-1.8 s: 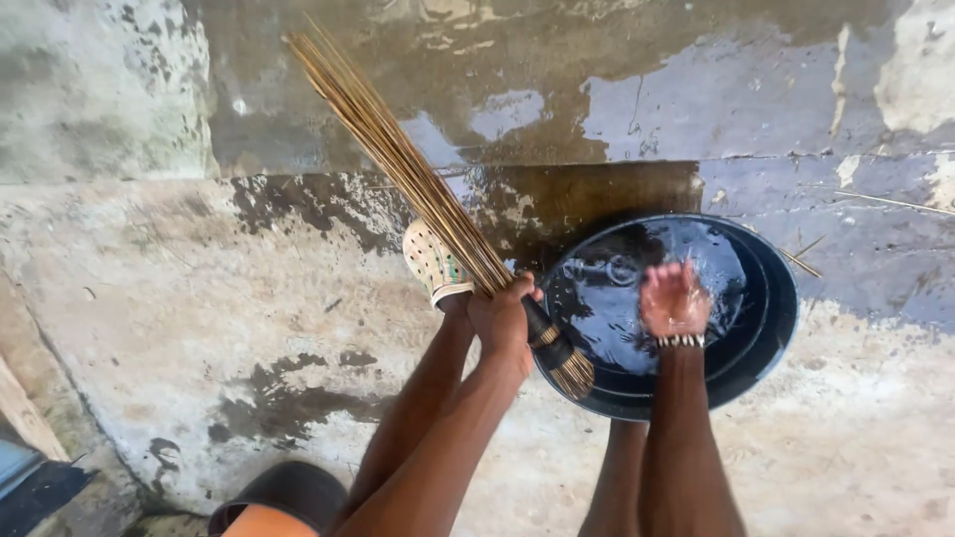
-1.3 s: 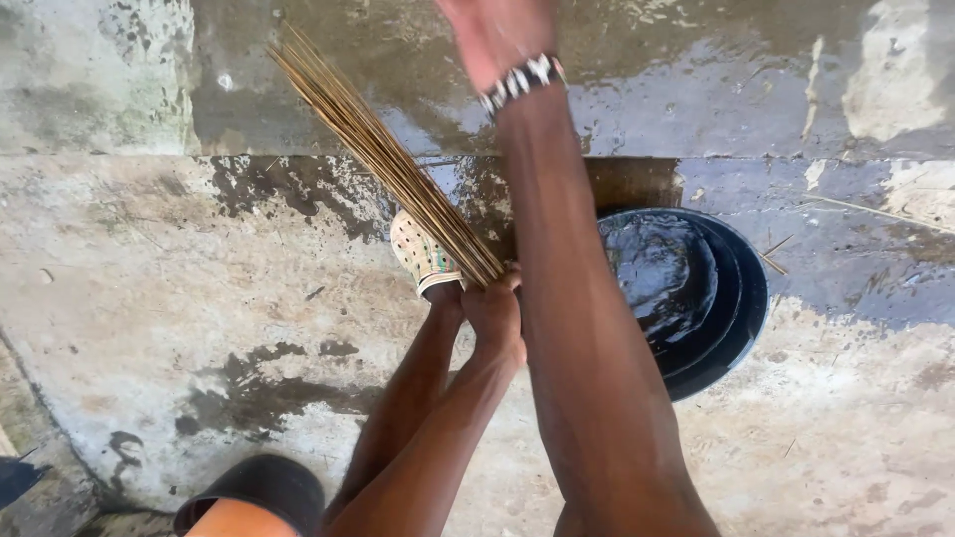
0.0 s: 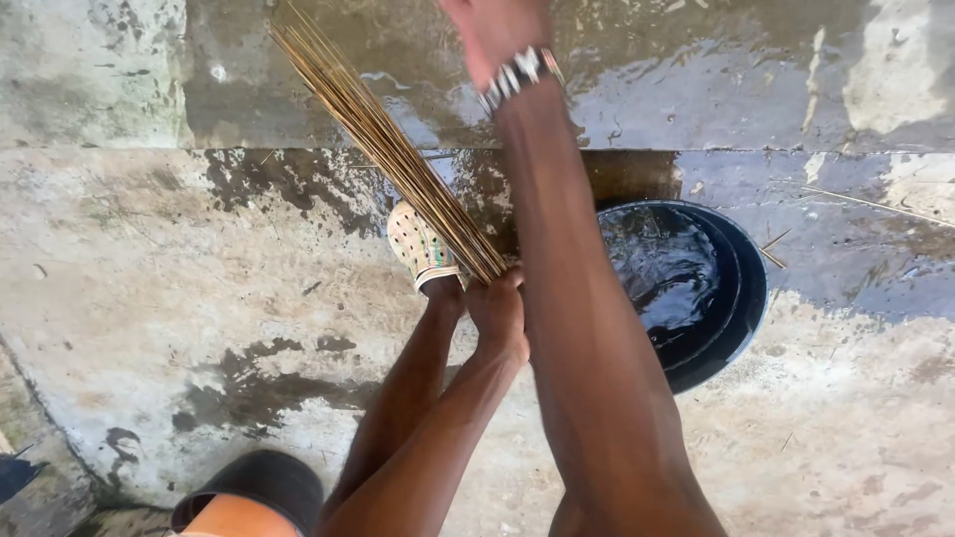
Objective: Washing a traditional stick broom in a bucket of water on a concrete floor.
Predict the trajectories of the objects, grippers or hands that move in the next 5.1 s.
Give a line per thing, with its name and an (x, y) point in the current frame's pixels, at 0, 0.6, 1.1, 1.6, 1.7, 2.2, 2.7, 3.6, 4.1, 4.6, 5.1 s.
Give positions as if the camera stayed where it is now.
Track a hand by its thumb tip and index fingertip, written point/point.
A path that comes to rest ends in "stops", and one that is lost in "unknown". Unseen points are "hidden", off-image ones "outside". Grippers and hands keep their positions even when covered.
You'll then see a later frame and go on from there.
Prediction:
stick broom with black binding: (422, 191) (433, 200) (426, 194) (441, 207) (441, 208) (417, 174) (618, 126) (452, 94) (417, 103) (414, 43) (371, 122)
left hand: (523, 268)/(521, 270) (523, 262)/(520, 264) (526, 271)/(523, 270) (531, 267)/(522, 263) (529, 264)/(518, 261) (522, 254)/(517, 253) (528, 245)/(509, 230) (517, 269)/(521, 268) (534, 285)/(526, 286) (537, 285)/(526, 281) (555, 292)/(538, 282)

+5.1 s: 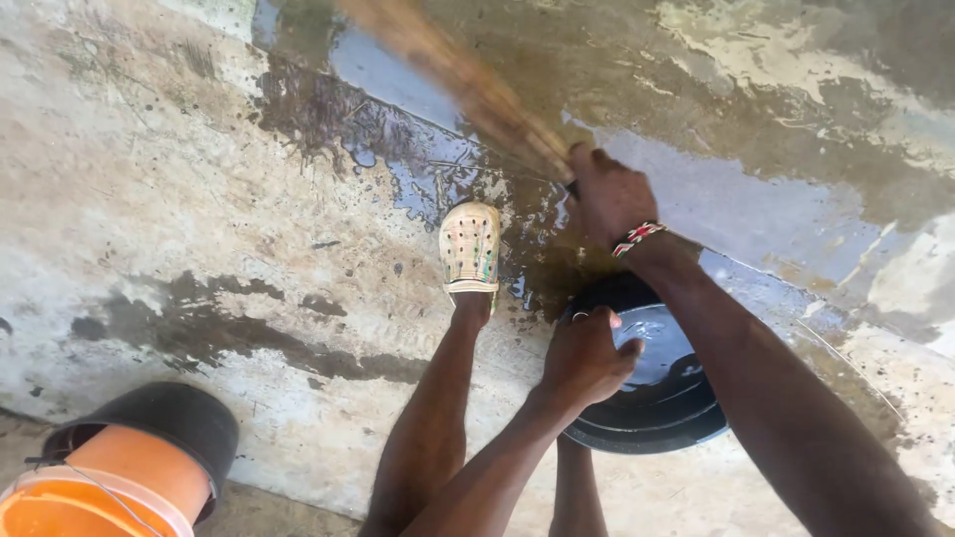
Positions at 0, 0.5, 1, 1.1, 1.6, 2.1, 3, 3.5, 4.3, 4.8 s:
stick broom with black binding: (492, 107) (537, 169) (652, 152) (687, 175) (776, 323) (805, 417) (794, 463) (790, 455) (780, 448) (893, 472)
left hand: (637, 343)/(611, 324) (624, 325)/(597, 308) (591, 269)/(562, 260) (593, 279)/(569, 274) (583, 343)/(561, 326) (662, 363)/(637, 344) (635, 412)/(614, 396) (635, 408)/(620, 396) (687, 397)/(669, 385) (742, 419)/(720, 406)
right hand: (569, 203)/(574, 167) (630, 249)/(624, 210) (618, 228)/(639, 230) (633, 236)/(646, 243) (719, 372)/(713, 368) (752, 444)/(729, 439) (758, 475)/(735, 477) (737, 477)/(722, 483) (728, 482)/(708, 474) (813, 511)/(793, 486)

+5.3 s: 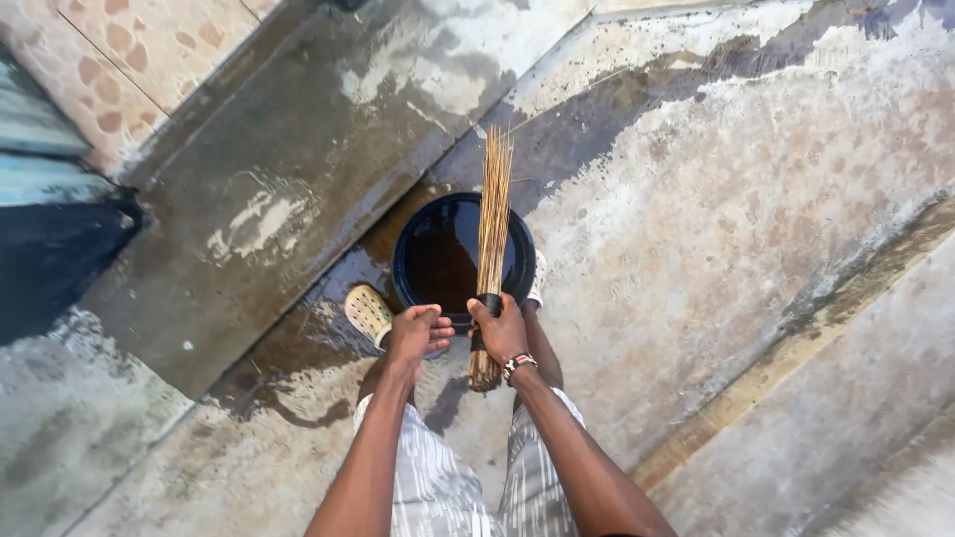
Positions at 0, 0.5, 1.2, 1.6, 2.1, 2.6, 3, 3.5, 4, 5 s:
stick broom with black binding: (491, 257) (493, 309) (448, 340) (393, 346) (341, 331) (330, 301) (349, 302) (342, 292) (364, 286) (340, 192)
left hand: (436, 305)/(439, 308) (407, 320)/(412, 323) (378, 356)/(387, 357) (386, 356)/(402, 363) (384, 339)/(373, 343) (383, 329)/(379, 333) (386, 312)/(383, 321) (376, 303)/(376, 317) (406, 334)/(398, 340) (403, 275)/(394, 275)
right hand: (471, 299)/(482, 303) (470, 351)/(474, 358) (439, 377)/(449, 380) (392, 408)/(405, 397) (392, 438)/(409, 388) (393, 426)/(414, 384) (390, 427)/(405, 390) (374, 389)/(395, 371) (404, 388)/(410, 365) (440, 353)/(437, 356)

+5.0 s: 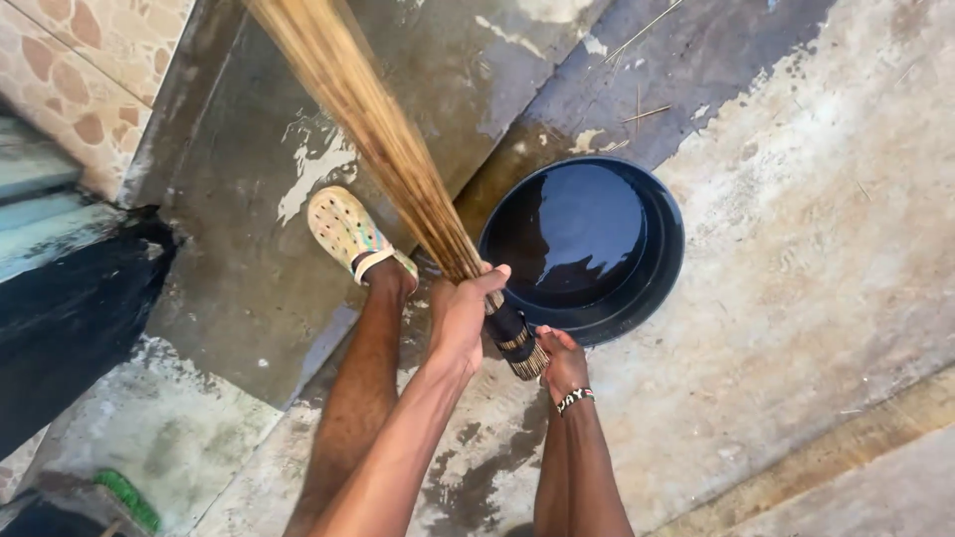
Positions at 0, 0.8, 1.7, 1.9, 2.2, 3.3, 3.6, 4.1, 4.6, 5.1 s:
stick broom with black binding: (403, 172) (389, 173) (394, 168) (404, 161) (395, 144) outside outside (656, 1) outside (564, 64)
left hand: (506, 274)/(494, 275) (480, 273)/(465, 265) (490, 261)/(480, 258) (498, 264)/(486, 259) (505, 255)/(496, 251) (480, 215)/(472, 214) (475, 208)/(469, 208) (477, 211)/(473, 211) (475, 208)/(472, 210) (491, 214)/(489, 213)
right hand: (549, 330)/(544, 331) (562, 171)/(550, 165) (594, 240)/(574, 239) (575, 146)/(579, 124) (515, 285)/(516, 219) outside outside (579, 37)/(630, 41) (508, 37)/(551, 5) (487, 148)/(536, 133)

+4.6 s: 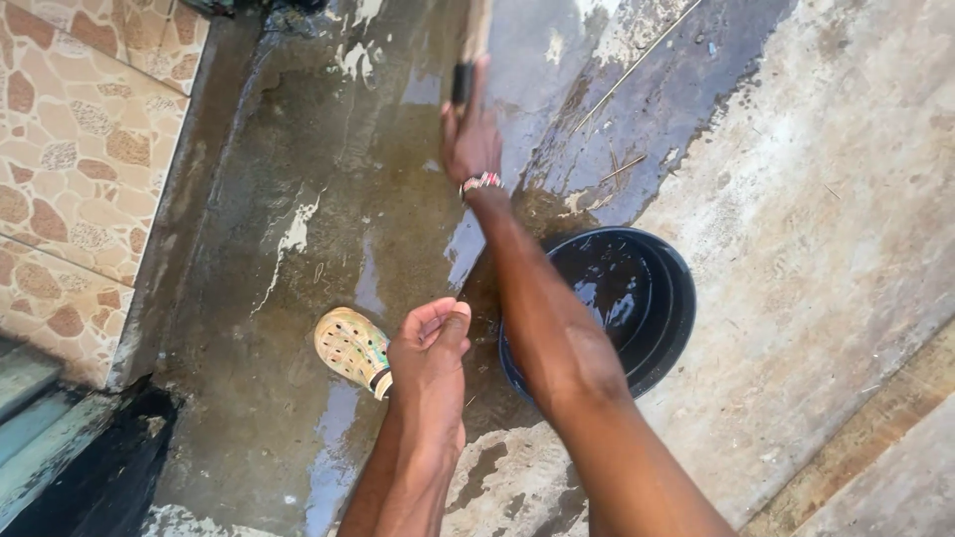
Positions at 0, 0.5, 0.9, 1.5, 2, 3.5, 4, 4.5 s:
stick broom with black binding: (476, 30) (517, 120) (456, 97) (490, 36) outside (483, 202) (408, 199) (547, 172)
left hand: (465, 308)/(459, 306) (485, 311)/(480, 306) (493, 307)/(486, 302) (438, 302)/(418, 293) (417, 288)/(409, 282) (441, 340)/(421, 332) (416, 340)/(387, 333) (447, 331)/(440, 329)
right hand: (451, 103)/(490, 63) (454, 219)/(503, 194) (438, 184)/(471, 180) (433, 105)/(459, 114) (435, 26)/(462, 59) (416, 275)/(442, 277) (369, 291)/(400, 284) (476, 235)/(499, 248)

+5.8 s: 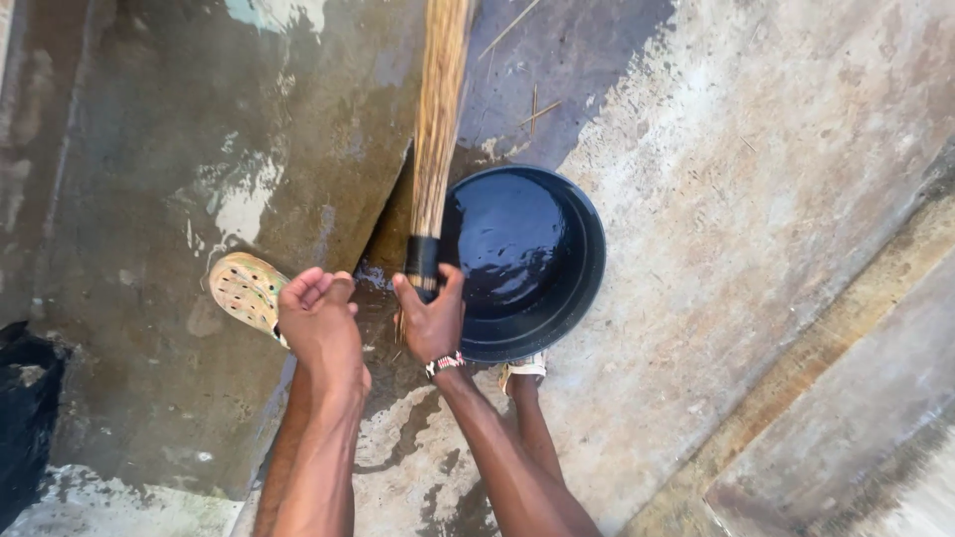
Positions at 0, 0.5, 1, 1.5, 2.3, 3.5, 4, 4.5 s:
stick broom with black binding: (433, 172) (447, 167) (473, 176) (313, 161) (271, 135) (275, 120) (236, 138) (383, 205)
left hand: (345, 274)/(321, 270) (371, 262)/(355, 256) (372, 263)/(349, 256) (316, 284)/(288, 284) (199, 298)/(195, 293) (244, 307)/(241, 302) (232, 335)/(209, 340) (274, 364)/(272, 355)
right hand: (397, 272)/(431, 264) (414, 292)/(441, 283) (428, 300)/(436, 292) (356, 288)/(372, 282) (277, 253)/(313, 245) (318, 240)/(336, 246) (305, 283)/(329, 263) (403, 315)/(414, 317)

